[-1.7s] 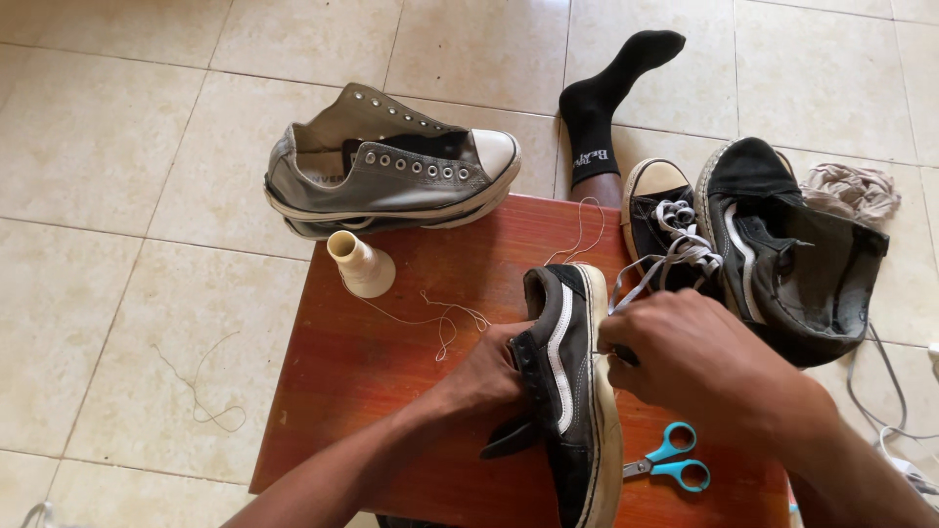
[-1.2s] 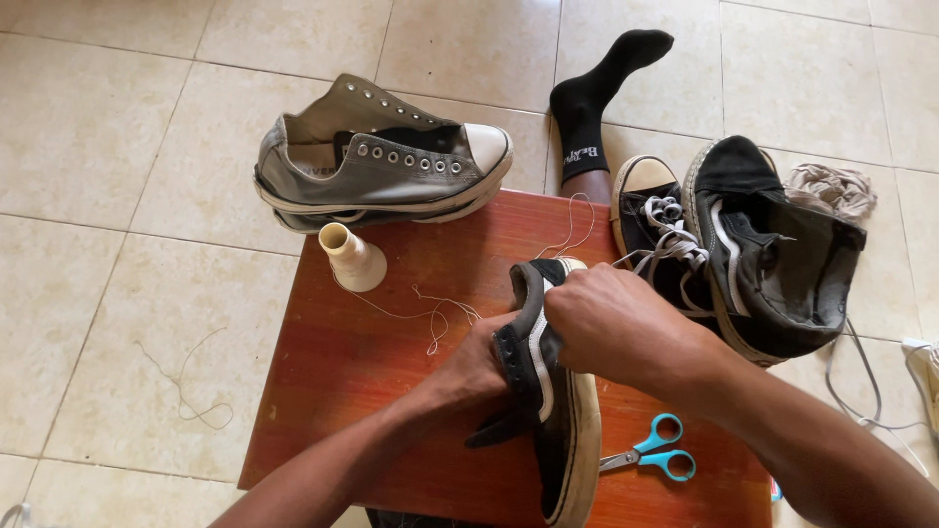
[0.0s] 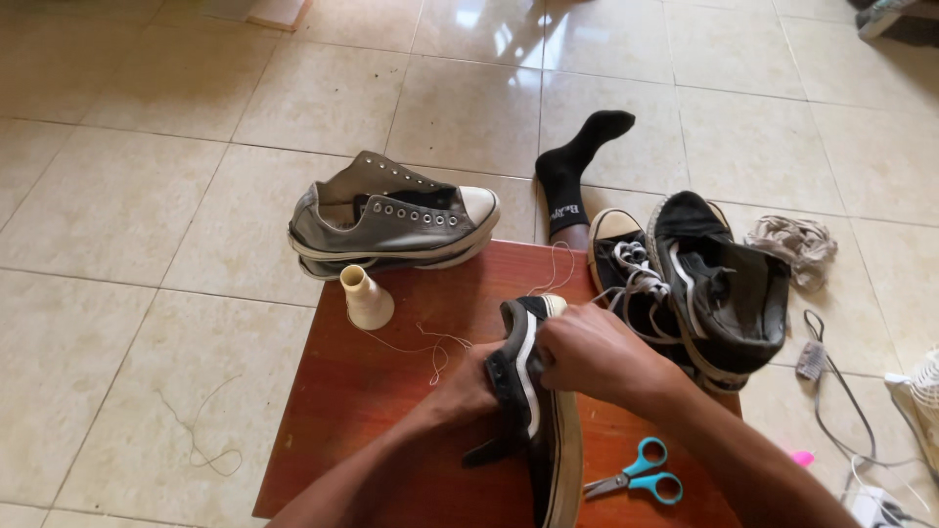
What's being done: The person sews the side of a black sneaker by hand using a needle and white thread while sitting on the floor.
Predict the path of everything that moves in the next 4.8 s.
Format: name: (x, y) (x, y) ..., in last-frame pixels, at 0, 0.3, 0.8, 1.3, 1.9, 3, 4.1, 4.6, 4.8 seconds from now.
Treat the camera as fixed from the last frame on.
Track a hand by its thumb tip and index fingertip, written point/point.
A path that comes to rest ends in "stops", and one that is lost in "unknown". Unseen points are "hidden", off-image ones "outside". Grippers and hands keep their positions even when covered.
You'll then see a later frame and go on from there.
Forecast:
black low-top sneaker with white stripe: (543, 411) (551, 401) (572, 409) (518, 428) (514, 432) stops
black-handled sewing awl: hidden (590, 368) (630, 394) (571, 413) (567, 418) (563, 421) (603, 419) (591, 416) (581, 417)
white sewing thread: (555, 280) (555, 280) (555, 280) (555, 280) (555, 298) (562, 300) (565, 389) stops
left hand: (532, 402)/(525, 382) (518, 376)/(511, 384) (553, 382)/(546, 377) (489, 438)/(489, 434) (525, 405)/(514, 410) (512, 422)/(515, 403) (513, 410)/(521, 391) stops
right hand: (546, 372)/(559, 362) (573, 386)/(581, 378) (605, 396)/(603, 396) (553, 419)/(562, 417) (547, 417)/(560, 419) (547, 421)/(554, 415) (569, 434)/(608, 424) (563, 421)/(551, 396) (554, 418)/(547, 397)

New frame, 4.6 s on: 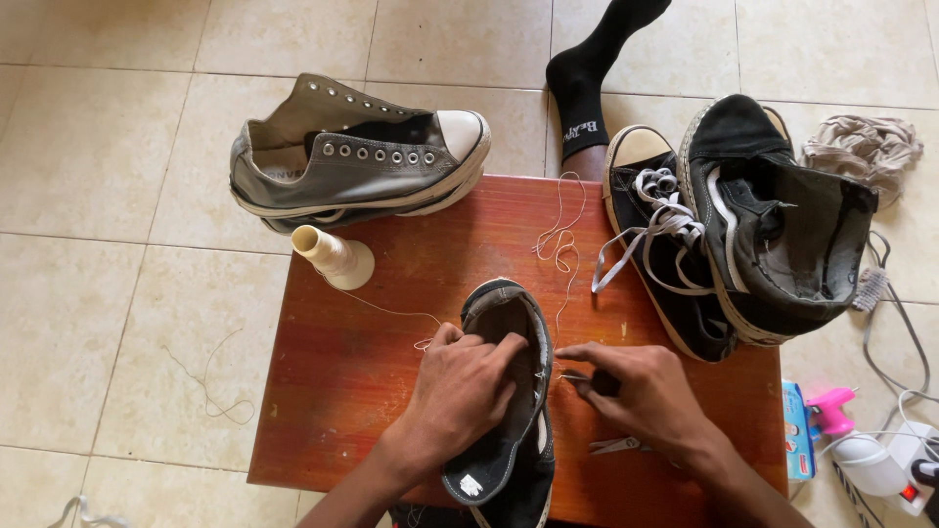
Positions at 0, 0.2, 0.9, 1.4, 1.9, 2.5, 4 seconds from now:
black-handled sewing awl: (600, 381) (589, 381) (627, 370) (619, 358) (583, 384) (685, 336) hidden
white sewing thread: (562, 367) (559, 367) (559, 374) (558, 367) (545, 345) (560, 369) (567, 341)
right hand: (569, 386)/(555, 359) (558, 382)/(550, 360) (596, 380)/(606, 393) (568, 377)/(585, 367) (548, 373)/(543, 353) (641, 344)/(661, 371) (607, 347)/(605, 339)

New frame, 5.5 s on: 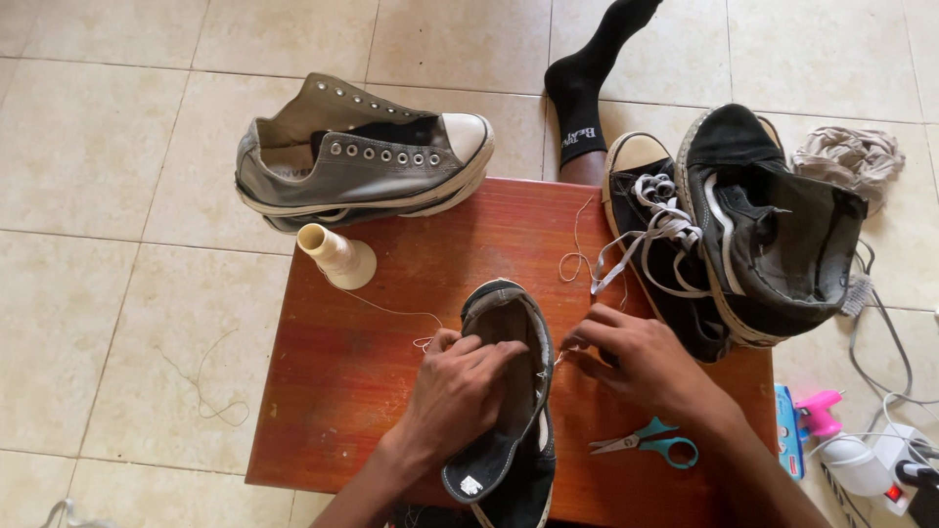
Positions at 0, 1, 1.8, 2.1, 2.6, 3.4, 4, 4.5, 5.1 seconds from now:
black low-top sneaker with white stripe: (514, 405) (501, 402) (495, 405) (481, 400) (480, 402) (484, 397) (485, 399) (496, 402) (506, 410)
black-handled sewing awl: (605, 353) (606, 359) (615, 380) (617, 371) (620, 371) (580, 398) (577, 399) (575, 403) (551, 391)
white sewing thread: (560, 356) (567, 368) (565, 390) (552, 373) (551, 369) (567, 311) stops
left hand: (500, 374)/(525, 350) (417, 330)/(403, 283) (507, 386)/(485, 384) (489, 378)/(471, 369) (484, 381)/(467, 374) (493, 394)/(492, 371) (493, 391)/(487, 372) (508, 403)/(505, 376) (524, 406)/(525, 378)
right hand: (568, 357)/(568, 351) (576, 368)/(585, 367) (569, 396)/(584, 404) (570, 385)/(584, 393) (572, 380)/(581, 390) (554, 404)/(533, 378) (550, 401)/(529, 384) (554, 406)/(554, 397) (540, 405)/(556, 391)

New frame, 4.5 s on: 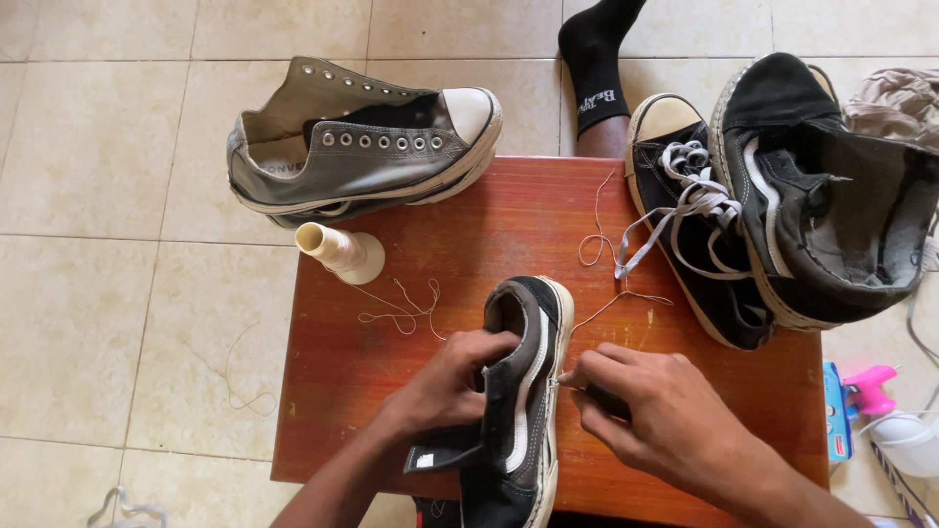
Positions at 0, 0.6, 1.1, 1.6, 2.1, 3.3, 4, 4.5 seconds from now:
black low-top sneaker with white stripe: (518, 399) (529, 406) (542, 405) (550, 406) (542, 406) (541, 404) (532, 406) (524, 401)
black-handled sewing awl: (603, 399) (577, 384) (618, 391) (611, 386) (612, 383) (608, 382) (651, 383) (649, 398)
white sewing thread: (591, 317) (591, 317) (591, 317) (638, 315) (609, 313) (610, 316) (592, 377) (581, 362)
left hand: (530, 402)/(527, 373) (548, 404)/(548, 374) (534, 407)/(528, 414) (562, 441)/(559, 440) (538, 380)/(542, 378) (538, 388)/(532, 375) (541, 369)/(531, 367) (519, 372)/(509, 354)
right hand: (580, 403)/(581, 393) (566, 399)/(582, 384) (596, 397)/(604, 392) (595, 390)/(610, 386) (594, 388)/(608, 386) (589, 382)/(598, 381) (604, 406)/(642, 388) (594, 421)/(634, 408)

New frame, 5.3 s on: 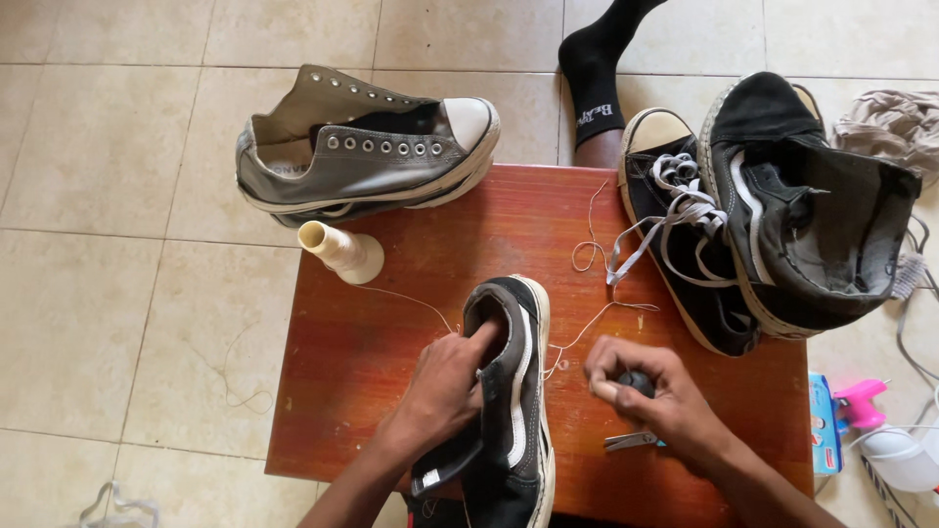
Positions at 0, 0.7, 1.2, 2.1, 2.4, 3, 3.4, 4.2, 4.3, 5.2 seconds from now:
black-handled sewing awl: (635, 384) (614, 379) (617, 368) (615, 392) (587, 393) (652, 354) (699, 324) (638, 340) (689, 347) (654, 329)
white sewing thread: (559, 356) (558, 357) (554, 360) (560, 351) (559, 353) (577, 355) (564, 338) (566, 338) (583, 346) (574, 313)
left hand: (519, 375)/(499, 344) (517, 379)/(501, 342) (515, 376)/(498, 352) (518, 380)/(474, 392) (508, 383)/(482, 390) (493, 374)/(466, 376) (494, 372)/(470, 377) (490, 377)/(473, 377) (487, 378)/(464, 376) (489, 378)/(463, 378)
right hand: (596, 387)/(606, 399) (571, 360)/(566, 356) (593, 371)/(588, 373) (581, 360)/(571, 338) (554, 375)/(545, 356) (864, 278)/(848, 297) (645, 313)/(700, 202) (587, 339)/(599, 344) (662, 335)/(666, 345) (615, 318)/(622, 276)

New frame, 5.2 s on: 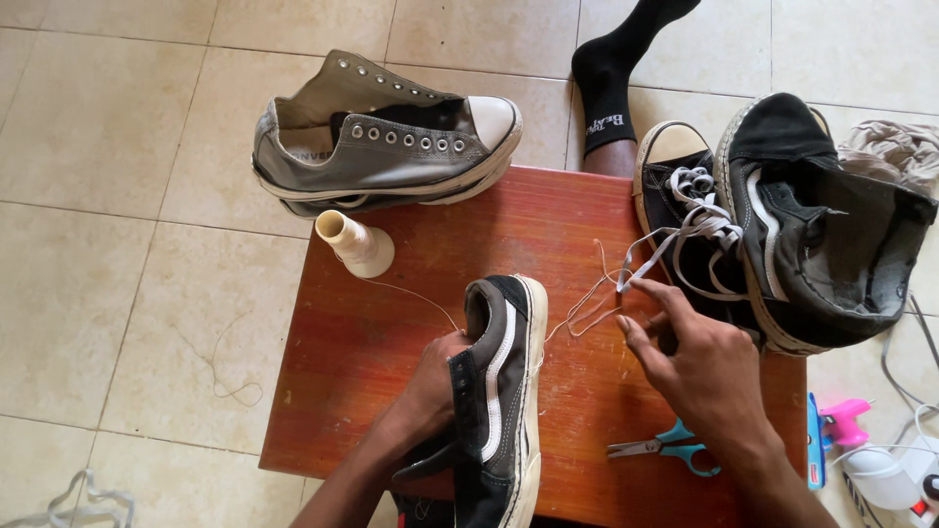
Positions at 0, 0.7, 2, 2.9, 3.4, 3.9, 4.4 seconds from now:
black low-top sneaker with white stripe: (497, 399) (497, 398) (527, 398) (547, 398) (520, 388) (516, 389) (512, 384)
black-handled sewing awl: (665, 339) (649, 352) (690, 371) (674, 381) (683, 381) (663, 378) (637, 386)
white sewing thread: (584, 318) (575, 322) (592, 368) (601, 344) (584, 374) (573, 368) (574, 335)
left hand: (492, 380)/(466, 378) (494, 376)/(466, 377) (463, 315)/(421, 348) (554, 379)/(571, 346) (529, 362)/(510, 355) (527, 353)/(500, 351) (520, 368)/(514, 348)
right hand: (625, 326)/(635, 284) (593, 351)/(594, 348) (638, 377)/(641, 392) (617, 387)/(642, 403) (634, 394)/(649, 405) (613, 390)/(631, 404) (601, 372)/(568, 325)

